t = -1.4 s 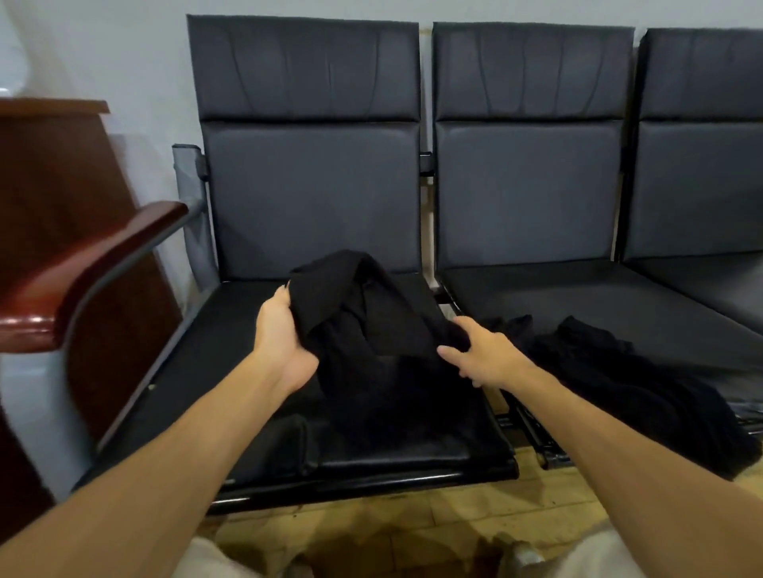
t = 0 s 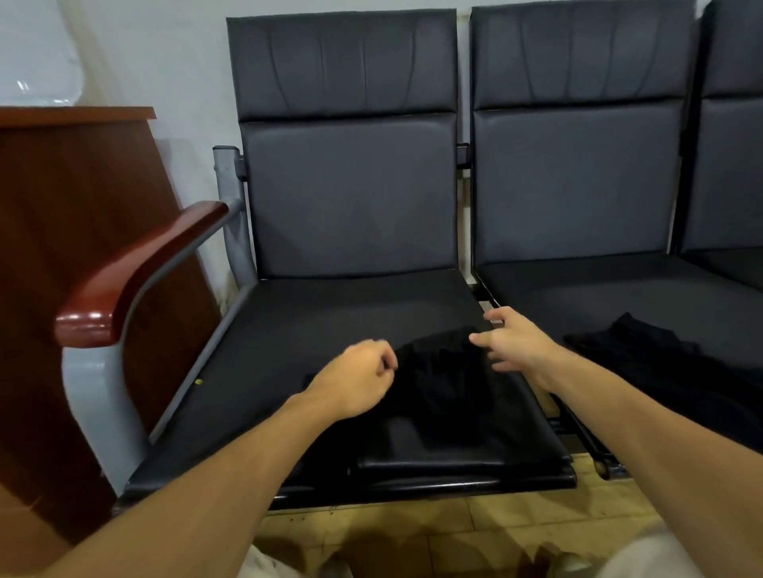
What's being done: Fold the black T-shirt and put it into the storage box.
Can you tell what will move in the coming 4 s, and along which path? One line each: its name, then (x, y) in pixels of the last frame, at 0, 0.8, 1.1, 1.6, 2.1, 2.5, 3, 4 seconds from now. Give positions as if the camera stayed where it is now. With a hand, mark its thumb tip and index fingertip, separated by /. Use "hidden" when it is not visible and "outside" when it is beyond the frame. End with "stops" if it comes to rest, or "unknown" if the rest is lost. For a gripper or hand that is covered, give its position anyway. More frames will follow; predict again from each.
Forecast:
black T-shirt: (429, 384) (442, 358) (444, 357) (433, 386) (407, 434) (424, 440) (391, 453) (390, 437)
left hand: (388, 367)/(394, 364) (361, 318)/(370, 329) (333, 299)/(345, 304) (377, 405)/(373, 374) (384, 397)/(385, 402) (385, 454)/(387, 455) (345, 451)/(345, 451) (330, 405)/(336, 401)
right hand: (469, 334)/(479, 317) (521, 302)/(509, 295) (536, 302)/(531, 302) (480, 332)/(469, 324) (442, 485)/(423, 492) (466, 378)/(454, 390) (434, 387)/(460, 401) (485, 365)/(483, 350)

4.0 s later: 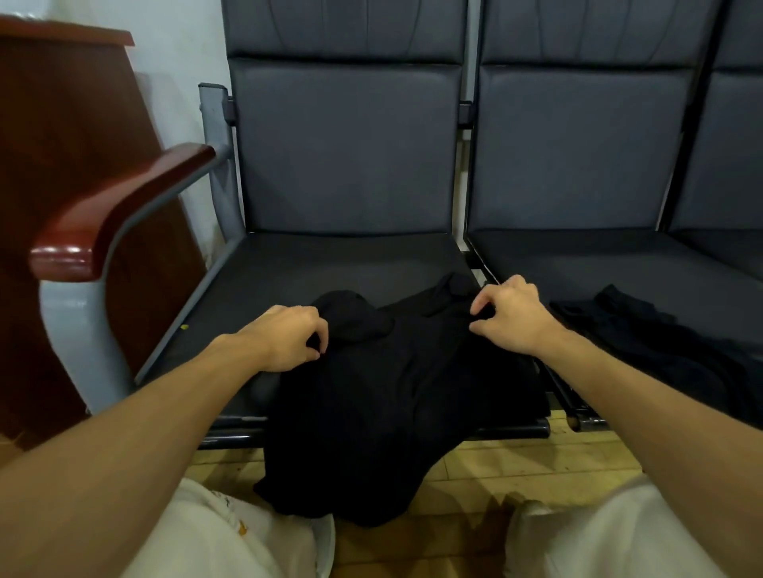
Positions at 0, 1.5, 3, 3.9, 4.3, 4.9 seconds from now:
black T-shirt: (376, 387) (373, 371) (374, 370) (409, 261) (420, 295) (379, 375)
left hand: (318, 355)/(324, 352) (258, 349)/(295, 344) (246, 315)/(252, 321) outside outside (173, 209)/(181, 212)
right hand: (472, 323)/(472, 309) (470, 349)/(447, 349) (473, 306)/(470, 315) outside outside (588, 187)/(542, 202)

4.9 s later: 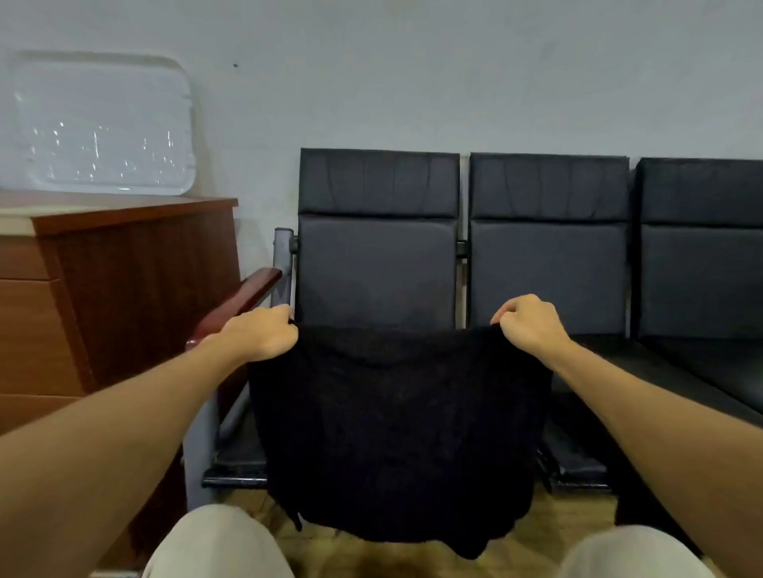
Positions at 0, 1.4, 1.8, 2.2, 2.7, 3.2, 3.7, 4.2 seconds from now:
black T-shirt: (399, 429) (382, 445) (391, 437) (389, 438) (383, 441) (385, 442) (394, 430) (393, 429)
left hand: (290, 325)/(289, 326) (323, 356)/(322, 341) (328, 415)/(328, 391) (313, 428)/(308, 414) (328, 401)/(332, 387) (312, 398)/(300, 377) (361, 453)/(355, 448) (353, 481)/(358, 473)
right hand: (514, 320)/(493, 326) (441, 360)/(434, 343) (427, 398)/(425, 374) (434, 437)/(439, 414) (427, 401)/(431, 395) (444, 399)/(442, 389) (426, 425)/(427, 425) (441, 502)/(421, 458)

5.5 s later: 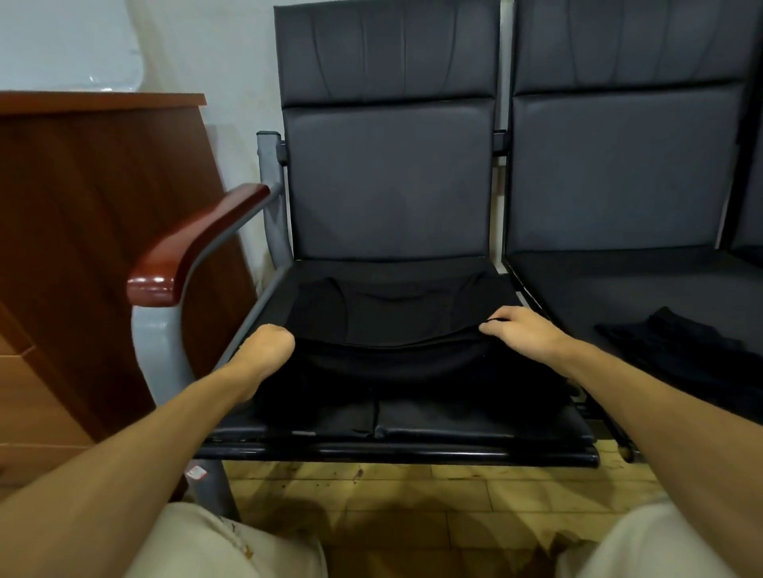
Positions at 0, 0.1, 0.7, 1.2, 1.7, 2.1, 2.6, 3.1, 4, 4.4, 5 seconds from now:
black T-shirt: (399, 346) (398, 344) (400, 346) (398, 346) (398, 350) (400, 372) (404, 352) (404, 343) (395, 357) (378, 368) (373, 371)
left hand: (280, 347)/(291, 356) (291, 338)/(294, 350) (261, 356)/(271, 356) (277, 327)/(283, 322) (288, 363)/(289, 366) (280, 344)/(291, 347) (266, 294)/(269, 295) (293, 278)/(291, 281) (334, 371)/(338, 354) (278, 355)/(252, 338) (287, 346)/(280, 349)
right hand: (482, 326)/(481, 328) (480, 339)/(476, 328) (556, 308)/(538, 291) (532, 293)/(531, 293) (509, 318)/(514, 323) (535, 367)/(525, 382) (550, 278)/(546, 282) (513, 270)/(513, 272) (443, 375)/(450, 350) (435, 365)/(448, 365) (421, 338)/(421, 337)

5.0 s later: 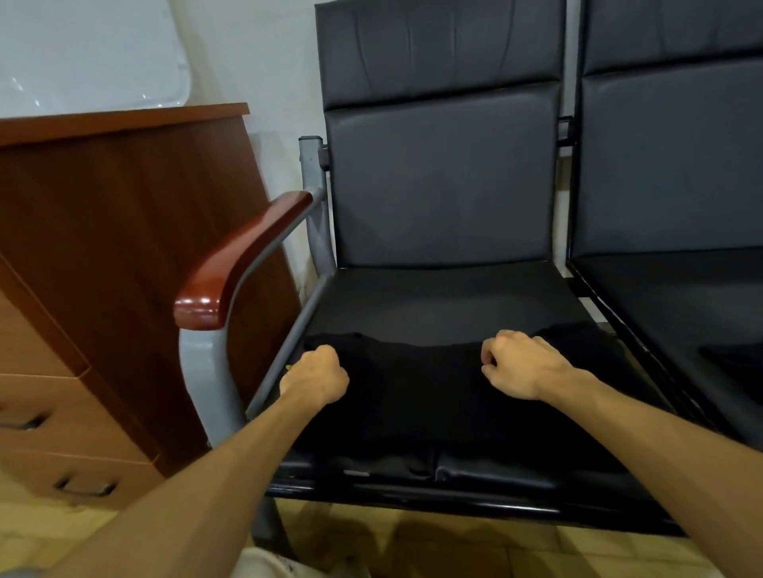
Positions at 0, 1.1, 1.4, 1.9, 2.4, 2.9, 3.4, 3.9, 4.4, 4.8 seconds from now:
black T-shirt: (429, 396) (552, 387) (558, 391) (449, 399) (445, 402) (444, 401) (439, 396) (468, 397) (345, 357) outside
left hand: (335, 367)/(328, 370) (638, 376)/(617, 351) (549, 370)/(566, 358) (440, 401)/(439, 386) (397, 388)/(417, 386) (381, 380)/(345, 371) (394, 365)/(392, 370) (409, 334)/(397, 333) (222, 286)/(238, 277) outside
right hand: (484, 361)/(483, 358) outside/(740, 352) (709, 372)/(688, 362) (543, 364)/(540, 361) (504, 396)/(498, 371) (504, 369)/(541, 377) (497, 358)/(503, 358) (539, 356)/(558, 375) (418, 303)/(409, 312) (106, 476)/(111, 451)

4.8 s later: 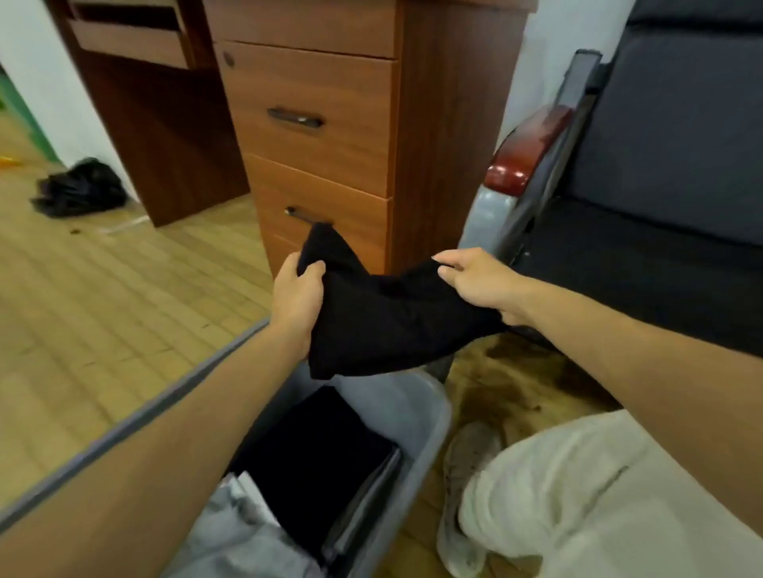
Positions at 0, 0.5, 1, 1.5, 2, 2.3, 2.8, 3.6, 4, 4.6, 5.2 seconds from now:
black T-shirt: (387, 316) (307, 441) (322, 468) (322, 468) hidden hidden hidden hidden hidden hidden hidden
left hand: (321, 259)/(328, 250) (245, 446)/(243, 444) (305, 409)/(307, 405) (559, 299)/(575, 300) outside outside outside (707, 298)/(709, 307) (677, 321)/(661, 311) (649, 316)/(633, 300) (652, 314)/(656, 309)
right hand: (440, 265)/(429, 255) (339, 383)/(326, 368) (381, 361)/(372, 370) (662, 297)/(633, 301) outside outside outside outside/(754, 330) outside outside outside

